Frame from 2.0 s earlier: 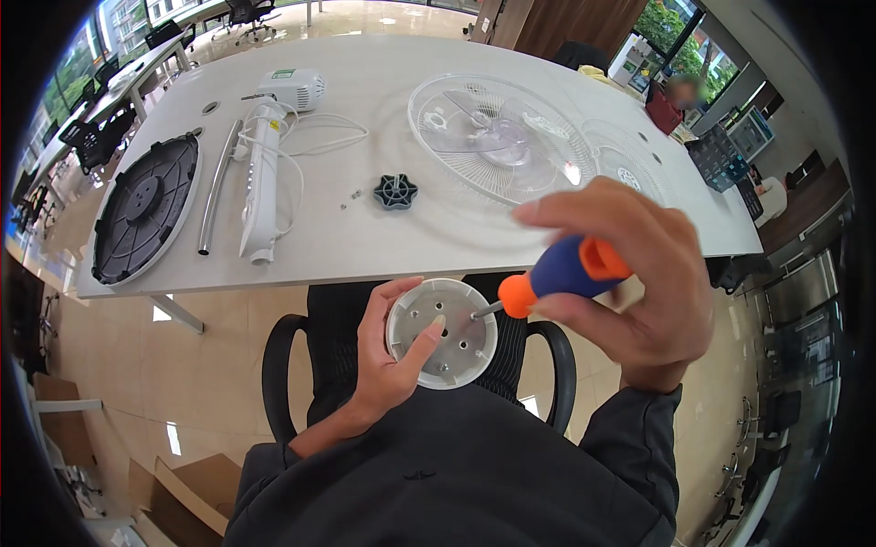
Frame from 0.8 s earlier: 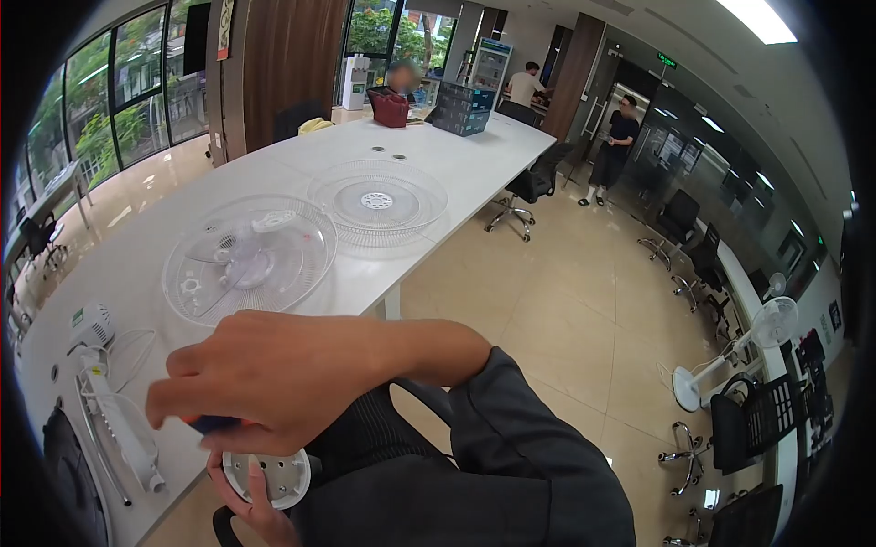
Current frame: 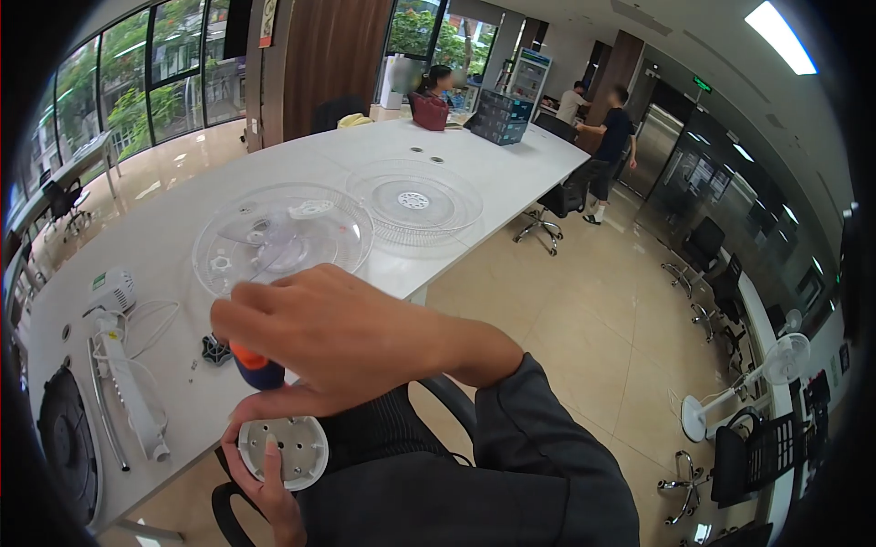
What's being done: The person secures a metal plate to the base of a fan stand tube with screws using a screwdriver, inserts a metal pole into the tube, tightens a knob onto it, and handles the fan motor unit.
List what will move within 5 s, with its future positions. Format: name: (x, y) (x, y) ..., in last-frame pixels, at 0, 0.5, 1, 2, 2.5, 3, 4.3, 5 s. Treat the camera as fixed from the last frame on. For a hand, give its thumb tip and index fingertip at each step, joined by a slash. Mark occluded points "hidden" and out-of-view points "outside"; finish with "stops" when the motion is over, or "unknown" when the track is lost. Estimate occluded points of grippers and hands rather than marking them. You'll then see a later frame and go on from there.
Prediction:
white fan stand tube with round base: (283, 449) (275, 445) (280, 448) (276, 447) (275, 445) (275, 445) (273, 451) (261, 443)
orange and blue screwdriver: (256, 365) (239, 394) (246, 379) (250, 409) (270, 445) (267, 446) (238, 503) (223, 439)
right hand: (266, 391)/(234, 345) (251, 416)/(214, 363) (244, 399)/(224, 342) (276, 447)/(240, 376) (301, 484)/(254, 437) (299, 484)/(246, 436) (229, 493)/(190, 465) (238, 460)/(202, 388)

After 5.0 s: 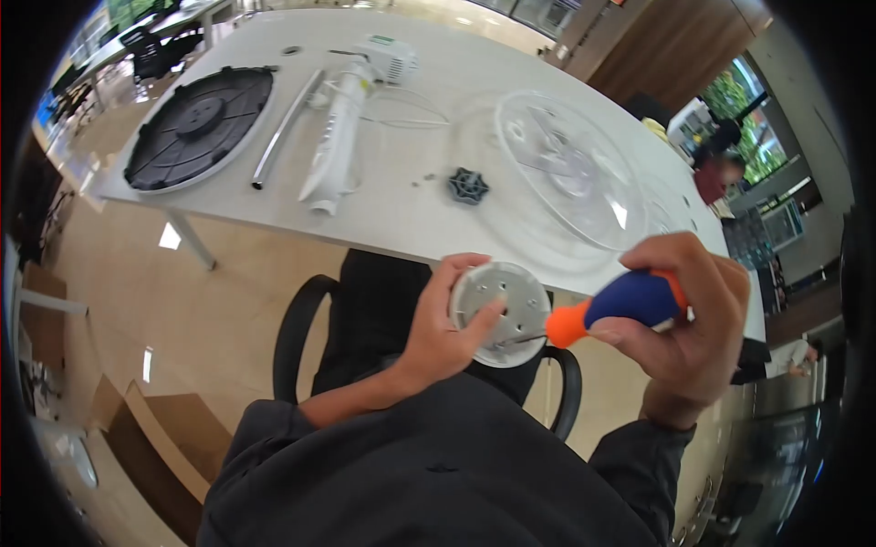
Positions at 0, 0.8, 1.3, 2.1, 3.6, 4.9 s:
white fan stand tube with round base: (501, 313) (500, 311) (498, 306) (504, 309) (510, 324) (451, 293)
orange and blue screwdriver: (602, 312) (595, 330) (599, 320) (598, 331) (598, 351) (672, 248)
left hand: (500, 308)/(491, 264) (499, 304)/(486, 262) (499, 300)/(483, 258) (503, 303)/(489, 260) (506, 317)/(494, 277) (433, 274)/(440, 259)
right hand: (607, 346)/(632, 254) (595, 407)/(630, 291) (582, 357)/(630, 262) (579, 394)/(624, 298) (580, 383)/(626, 323) (691, 253)/(711, 238)

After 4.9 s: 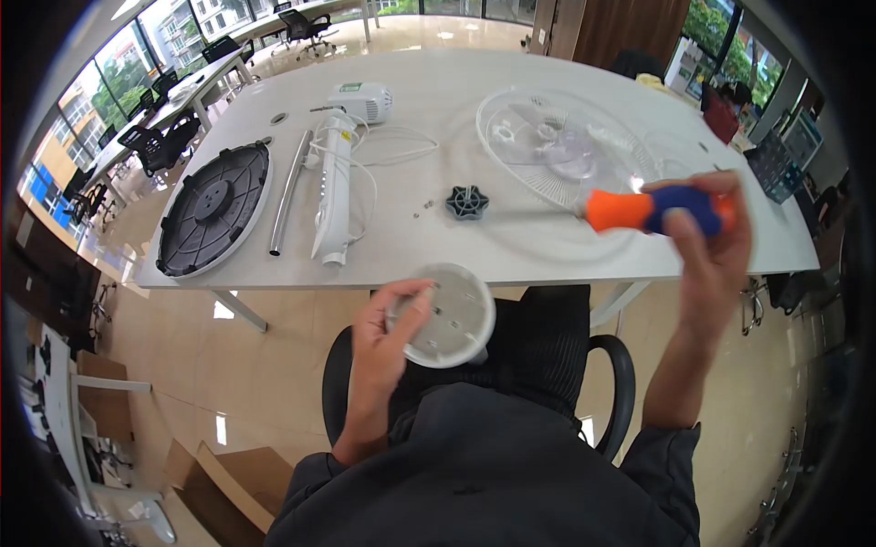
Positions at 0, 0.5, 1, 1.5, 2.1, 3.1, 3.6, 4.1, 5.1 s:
white fan stand tube with round base: (445, 316) (421, 271) (444, 299) (476, 343) (484, 342) (496, 344) (493, 344) (490, 344) (464, 356)
orange and blue screwdriver: (646, 211) (553, 237) (607, 209) (581, 254) (542, 264) (527, 251) (518, 258) (508, 274) (628, 244)
left hand: (422, 302)/(428, 286) (429, 301)/(389, 242) (473, 346)/(432, 269) (510, 384)/(482, 320) (515, 384)/(489, 319) (529, 386)/(469, 298) (525, 386)/(465, 299) (522, 386)/(463, 298) (499, 400)/(435, 305)
right hand: (668, 210)/(692, 182) (554, 248)/(573, 248) (652, 214)/(646, 176) (622, 239)/(626, 125) (576, 310)/(520, 199) (540, 274)/(540, 157) (540, 276)/(531, 157) (542, 318)/(520, 202) (673, 285)/(679, 182)

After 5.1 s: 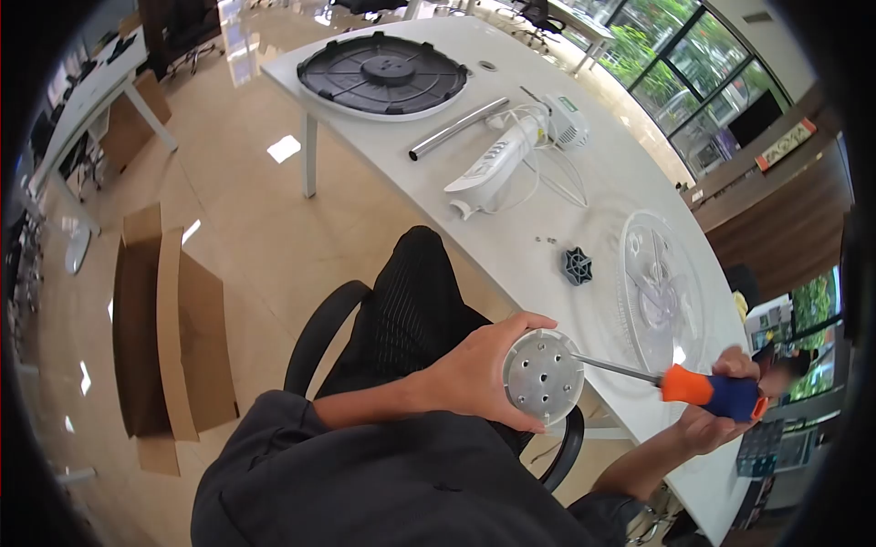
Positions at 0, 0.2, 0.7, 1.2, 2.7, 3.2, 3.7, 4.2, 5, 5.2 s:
white fan stand tube with round base: (542, 376) (508, 339) (468, 304) (439, 320) (640, 431) (554, 319) (551, 327) (574, 366) (594, 371) (580, 359)
orange and blue screwdriver: (705, 391) (644, 358) (613, 365) (616, 354) stops
chrome metal pole: (458, 127) (458, 127) (458, 127) (458, 127) (465, 110) outside (697, 67) (753, 162) (740, 269) (686, 262)
left hand: (538, 427)/(553, 323) (501, 389)/(515, 287) (424, 320)/(445, 228) (359, 297)/(379, 217) (431, 133)/(416, 132) (634, 13)/(647, 19) (701, 220)/(708, 199) (709, 302)/(724, 290) (770, 289)/(742, 305) (820, 276)/(771, 280)
right hand: (712, 431)/(746, 382) (655, 378)/(664, 374) (614, 369)/(625, 385) (616, 358)/(622, 372) (587, 433)/(617, 404) (515, 345)/(538, 324) (522, 341)/(545, 318) (539, 408)/(541, 371) (610, 399)/(574, 343) (604, 376)/(563, 337)

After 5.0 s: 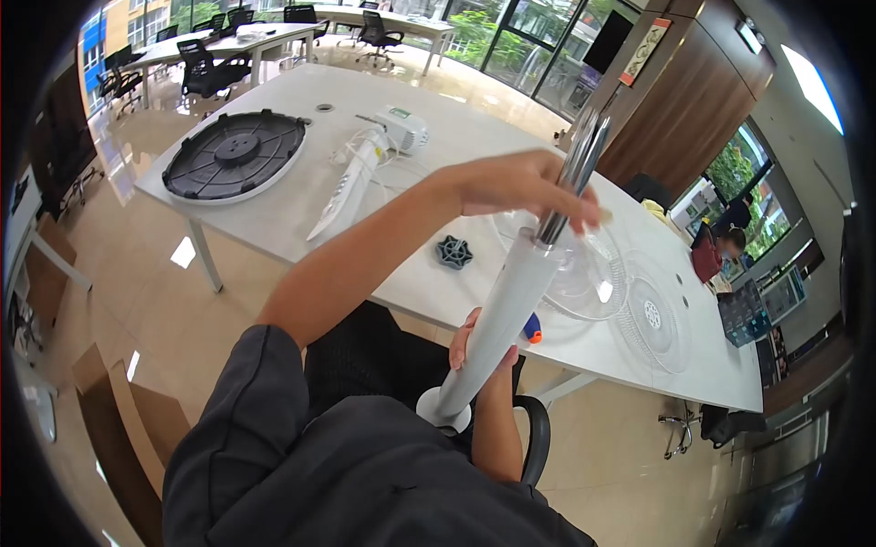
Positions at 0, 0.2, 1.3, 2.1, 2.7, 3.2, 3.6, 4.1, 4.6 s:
white fan stand tube with round base: (490, 335) (476, 330) (480, 325) (485, 329) (488, 281) (443, 261) (428, 281) (448, 300) (460, 345)
chrome metal pole: (574, 178) (516, 200) (533, 222) (522, 229) (497, 204) (445, 194) (437, 197) (460, 196) (476, 212)
small white knob: hidden hidden hidden hidden hidden hidden hidden (516, 246) (478, 310)
left hand: (600, 178)/(582, 207) (655, 132)/(609, 170) (559, 179)/(559, 226) (526, 201)/(535, 223) (460, 189)/(483, 208) (443, 183)/(455, 198) (441, 183)/(452, 195) (472, 187)/(472, 199) (467, 215)/(469, 210)
right hand: (517, 352)/(462, 319) (504, 334)/(453, 319) (490, 356)/(460, 325) (487, 348)/(451, 321) (530, 277)/(533, 263) (528, 228)/(530, 224) (525, 224)/(528, 219) (510, 245)/(520, 228) (461, 297)/(477, 289)

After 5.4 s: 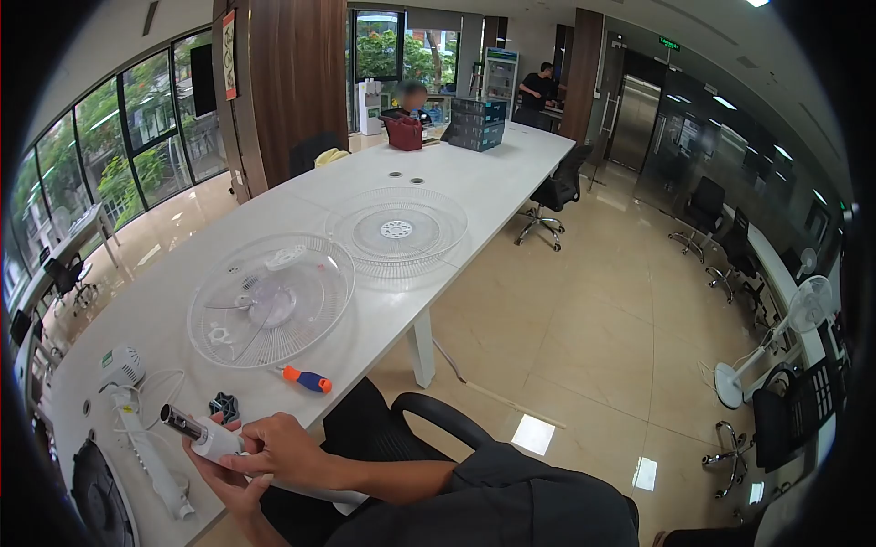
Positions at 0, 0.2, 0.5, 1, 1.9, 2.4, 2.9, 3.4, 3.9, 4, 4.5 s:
white fan stand tube with round base: (267, 466) (278, 472) (246, 474) (247, 483) (250, 475) (259, 472) (257, 471) (277, 477) (272, 478) (272, 479) (252, 477)
chrome metal pole: (182, 423) (183, 422) (185, 416) (184, 424) (180, 435) (182, 436) (179, 435) (191, 437) (188, 442) (189, 442) (196, 425)
small white knob: (248, 446) (246, 454) (240, 453) (226, 468) (238, 469) (242, 466) (240, 463) (266, 465) (250, 463) (252, 463) (246, 453)
left hand: (259, 470)/(191, 419) (269, 467)/(190, 420) (263, 462)/(188, 419) (257, 462)/(184, 429) (261, 472)/(185, 433) (244, 460)/(186, 432) (242, 459)/(184, 436) (276, 474)/(194, 438) (262, 462)/(192, 442) stops
right hand: (225, 460)/(266, 455) (234, 467)/(268, 453) (238, 447)/(238, 437) (235, 470)/(220, 449) (238, 473)/(251, 460) (237, 471)/(238, 458) (247, 479)/(239, 454) (251, 446)/(274, 450) (252, 464)/(248, 449) (255, 466)/(250, 451) (256, 463)/(241, 433)

